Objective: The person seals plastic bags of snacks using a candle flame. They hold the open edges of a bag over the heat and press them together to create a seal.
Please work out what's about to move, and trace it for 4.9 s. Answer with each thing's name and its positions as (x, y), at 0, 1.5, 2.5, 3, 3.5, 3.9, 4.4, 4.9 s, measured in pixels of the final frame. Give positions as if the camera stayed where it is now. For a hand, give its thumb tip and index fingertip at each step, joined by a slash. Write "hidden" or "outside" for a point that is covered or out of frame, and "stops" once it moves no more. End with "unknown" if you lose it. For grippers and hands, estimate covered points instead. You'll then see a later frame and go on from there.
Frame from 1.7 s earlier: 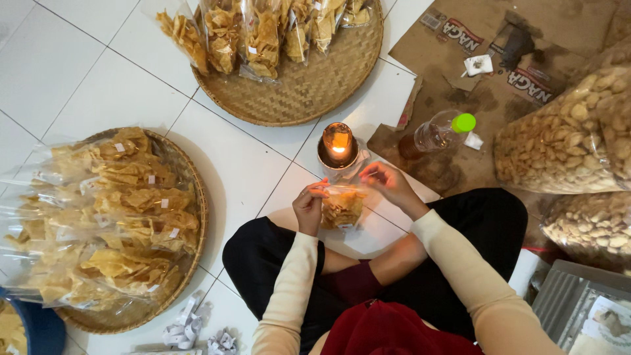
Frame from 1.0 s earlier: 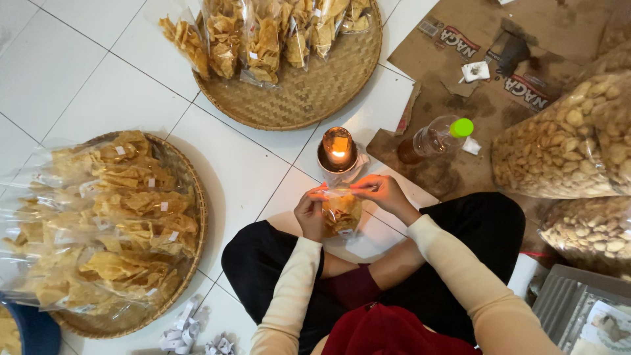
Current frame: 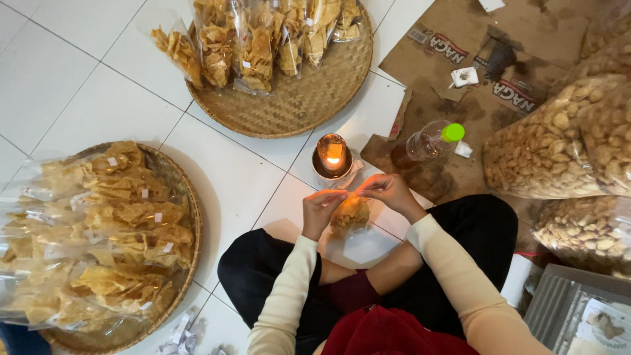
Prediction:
clear plastic bag of yellow chips: (349, 214) (351, 210) (345, 211) (343, 208) (342, 195) stops
left hand: (344, 197)/(344, 192) (341, 192)/(338, 188) (340, 196)/(339, 192) (339, 187)/(337, 183) (335, 173)/(328, 172) (334, 172)/(328, 172) (331, 173)/(327, 173) (327, 175)/(326, 175)
right hand: (362, 194)/(361, 192) (367, 188)/(364, 189) (366, 186)/(361, 188) (346, 186)/(348, 182) (350, 172)/(350, 166) stops

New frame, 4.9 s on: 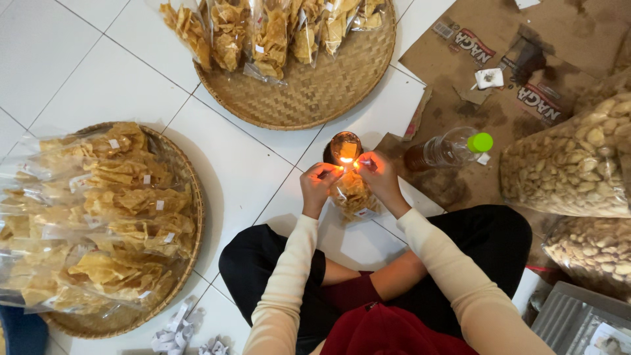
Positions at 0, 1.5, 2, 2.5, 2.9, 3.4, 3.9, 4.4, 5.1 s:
clear plastic bag of yellow chips: (353, 194) (350, 195) (349, 195) (349, 195) (355, 200) (357, 203) (370, 188) (365, 195) (363, 192)
left hand: (338, 171)/(337, 171) (331, 176)/(329, 176) (329, 177)/(328, 177) (329, 179)/(327, 179) (340, 184)/(337, 184) (346, 188)/(345, 185) (351, 177)/(348, 175) (346, 173)/(344, 172) (345, 171)/(342, 170)
right hand: (359, 166)/(361, 164) (356, 166)/(357, 167) (355, 167)/(355, 166) (354, 169)/(355, 168) (362, 180)/(365, 168) (386, 170)/(388, 167) (379, 167)/(379, 167) (378, 162)/(376, 165) (377, 161)/(376, 163)

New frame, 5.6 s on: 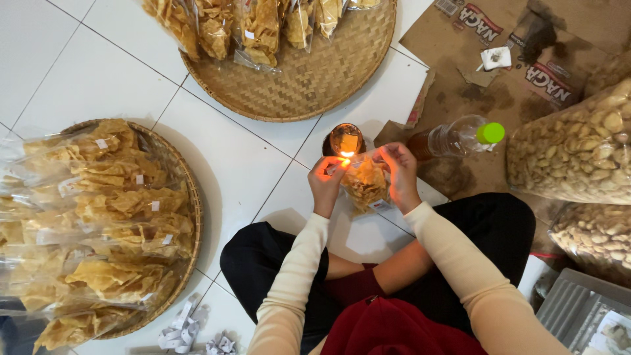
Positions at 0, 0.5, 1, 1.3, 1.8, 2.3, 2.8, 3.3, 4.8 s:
clear plastic bag of yellow chips: (366, 181) (367, 180) (369, 181) (370, 181) (371, 180) (370, 182) (372, 182) (364, 194) outside
left hand: (345, 163)/(342, 163) (346, 163)/(343, 163) (345, 163)/(342, 163) (346, 163)/(341, 164) (346, 164)/(340, 162) (345, 165)/(342, 162) (347, 165)/(346, 165) (357, 179)/(354, 178) (296, 176)/(302, 176)
right hand: (384, 149)/(383, 151) (389, 148)/(388, 151) (395, 148)/(394, 152) (398, 148)/(397, 154) (399, 149)/(398, 155) (402, 150)/(399, 157) (403, 155)/(412, 151) (367, 179)/(371, 176) outside

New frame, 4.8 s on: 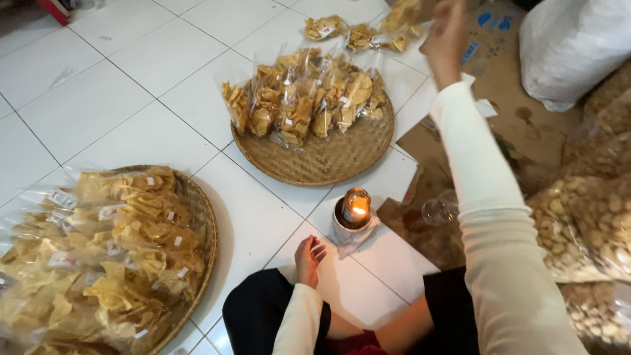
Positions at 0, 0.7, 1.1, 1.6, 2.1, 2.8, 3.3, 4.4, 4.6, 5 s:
clear plastic bag of yellow chips: (354, 100) (354, 100) (328, 69) (326, 72) outside (492, 291) (489, 273) (445, 269) (443, 256) (439, 266)
left hand: (309, 238)/(313, 239) (332, 245)/(319, 242) (329, 245)/(319, 244) (329, 241)/(316, 237) (341, 271)/(338, 262) (477, 326)/(472, 308) (487, 326)/(480, 307) (486, 330)/(473, 306) stops
right hand: (432, 35)/(432, 25) (367, 87)/(376, 58) (362, 89)/(375, 58) (364, 77)/(367, 73) (423, 15)/(427, 15) (511, 297)/(508, 291) (531, 297)/(530, 289) (516, 297)/(517, 293) (513, 288)/(515, 283) (504, 291)/(507, 286)

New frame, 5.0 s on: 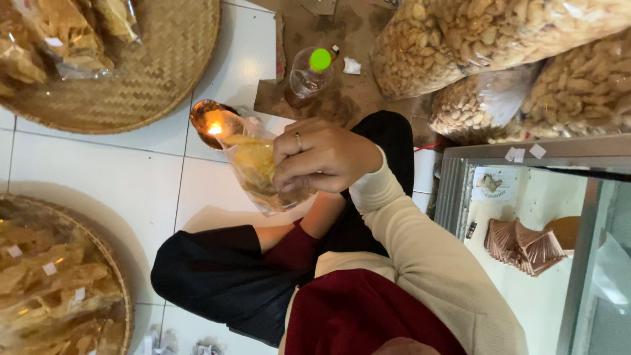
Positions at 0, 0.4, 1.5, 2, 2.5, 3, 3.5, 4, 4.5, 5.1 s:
clear plastic bag of yellow chips: (262, 173) (272, 169) (215, 200) (236, 205) (247, 199) (253, 196) (261, 199) (247, 181) (248, 179) (296, 215)
left hand: (366, 187)/(353, 167) (345, 193)/(333, 170) (187, 278)/(177, 227) (270, 221)/(240, 190) (267, 215)/(241, 191) (273, 213)/(245, 185) (278, 207)/(241, 178) (265, 197)/(230, 172) (269, 207)/(222, 169) (275, 238)/(263, 168)
right hand: (286, 192)/(284, 186) (292, 187)/(290, 181) (252, 225)/(240, 225) (253, 225)/(245, 225) (270, 200)/(267, 188) (276, 200)/(270, 190) (265, 194)/(270, 184) (271, 204)/(243, 155) (272, 197)/(256, 164) (300, 207)/(259, 196)

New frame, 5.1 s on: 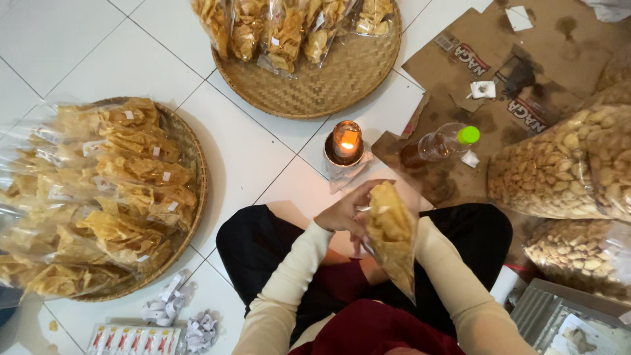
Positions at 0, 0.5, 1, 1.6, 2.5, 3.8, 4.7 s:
clear plastic bag of yellow chips: (390, 233) (368, 180) (350, 201) (350, 199) (352, 197) (346, 189) (346, 205)
left hand: (367, 239)/(386, 183) (351, 219)/(345, 190) (353, 219)/(341, 192) (351, 219)/(346, 187) (353, 218)/(346, 182) (329, 177)/(341, 173) (350, 202)/(342, 178)
right hand: (396, 229)/(363, 203) (369, 208)/(371, 174) (355, 213)/(352, 185) (354, 217)/(350, 189) (355, 221)/(352, 181) (361, 186)/(352, 168) (368, 179)/(353, 182)

